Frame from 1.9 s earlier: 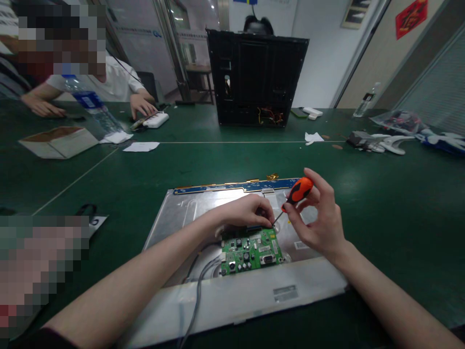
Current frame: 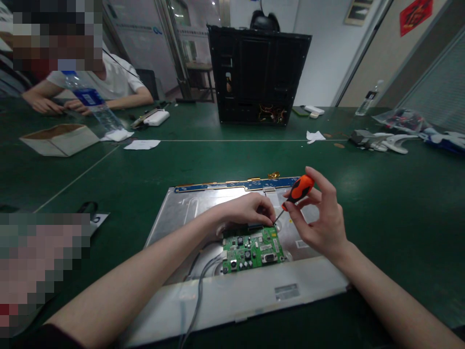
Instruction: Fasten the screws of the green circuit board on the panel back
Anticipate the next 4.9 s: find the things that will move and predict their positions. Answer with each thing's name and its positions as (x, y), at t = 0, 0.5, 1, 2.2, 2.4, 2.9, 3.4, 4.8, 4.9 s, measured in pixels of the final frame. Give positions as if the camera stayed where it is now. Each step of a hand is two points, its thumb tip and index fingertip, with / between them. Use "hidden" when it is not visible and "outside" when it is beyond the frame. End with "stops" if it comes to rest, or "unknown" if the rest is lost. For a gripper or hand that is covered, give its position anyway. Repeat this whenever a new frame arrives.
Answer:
orange and black screwdriver: (297, 191) (295, 191) (300, 197) (296, 191) (296, 191) (296, 192) (303, 193) (307, 193) (306, 194)
left hand: (273, 228)/(272, 226) (272, 227)/(273, 226) (272, 227)/(272, 226) (273, 227)/(273, 226) (273, 227)/(273, 227) (273, 228)/(274, 226) (273, 227)/(274, 226) (255, 233)/(257, 238) (261, 248)/(267, 251)
right hand: (288, 205)/(304, 167) (290, 205)/(304, 170) (289, 207)/(300, 173) (287, 205)/(306, 166) (289, 204)/(305, 166) (285, 206)/(303, 169) (289, 206)/(313, 171) stops

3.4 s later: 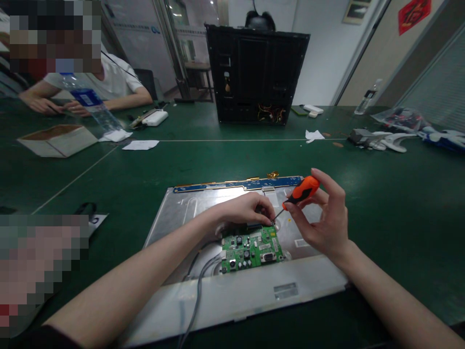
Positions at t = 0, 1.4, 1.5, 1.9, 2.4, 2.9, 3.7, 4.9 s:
orange and black screwdriver: (301, 192) (305, 193) (304, 193) (311, 197) (320, 201) (318, 204) (337, 197) (305, 207)
left hand: (272, 227)/(273, 226) (253, 233)/(255, 237) (260, 248)/(266, 250) (276, 248)/(281, 257) (275, 248)/(281, 255) (276, 254)/(280, 261) (286, 260)/(285, 265) (281, 279)/(281, 281)
right hand: (287, 205)/(310, 170) (291, 200)/(313, 168) (291, 201)/(312, 169) (294, 206)/(320, 173) (301, 210)/(330, 176) (299, 214)/(327, 180) (313, 207)/(344, 169) (293, 219)/(302, 184)

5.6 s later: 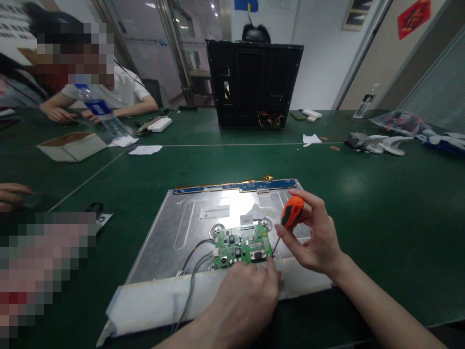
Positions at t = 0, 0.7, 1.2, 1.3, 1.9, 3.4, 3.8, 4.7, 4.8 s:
orange and black screwdriver: (289, 216) (289, 230) (287, 229) (287, 228) (290, 228) (289, 229) (291, 232) (288, 231) (288, 229)
left hand: (270, 277)/(272, 269) (264, 281)/(270, 284) (266, 283)/(273, 278) (267, 283)/(275, 273) (270, 290)/(278, 263) (275, 294)/(279, 261) stops
right hand: (279, 227)/(286, 193) (280, 239)/(290, 207) (282, 243)/(291, 211) (283, 241)/(291, 210) (280, 239)/(297, 208) (285, 241)/(293, 209) (282, 239)/(297, 211) (285, 242)/(288, 206) (287, 241)/(287, 204)

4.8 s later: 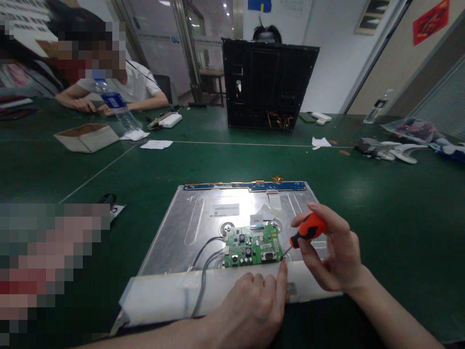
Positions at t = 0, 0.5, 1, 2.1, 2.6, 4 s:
right hand: (303, 243)/(310, 205) (300, 245)/(311, 211) (297, 239)/(318, 210) stops

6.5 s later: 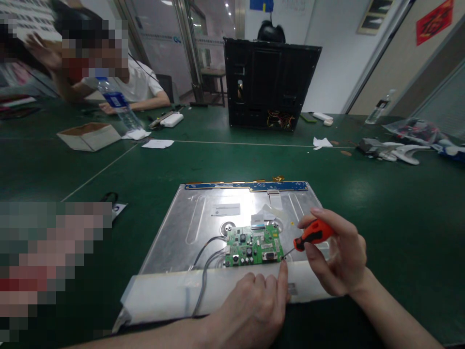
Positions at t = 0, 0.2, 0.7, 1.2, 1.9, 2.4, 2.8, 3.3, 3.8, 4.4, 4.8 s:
right hand: (308, 247)/(315, 213) (305, 242)/(316, 211) (305, 245)/(312, 209) (300, 240)/(317, 210) (299, 239)/(317, 211) (303, 239)/(317, 208) (304, 241)/(314, 208) (300, 237)/(318, 210) (301, 239)/(318, 209) (299, 236)/(317, 205) (303, 239)/(311, 205)

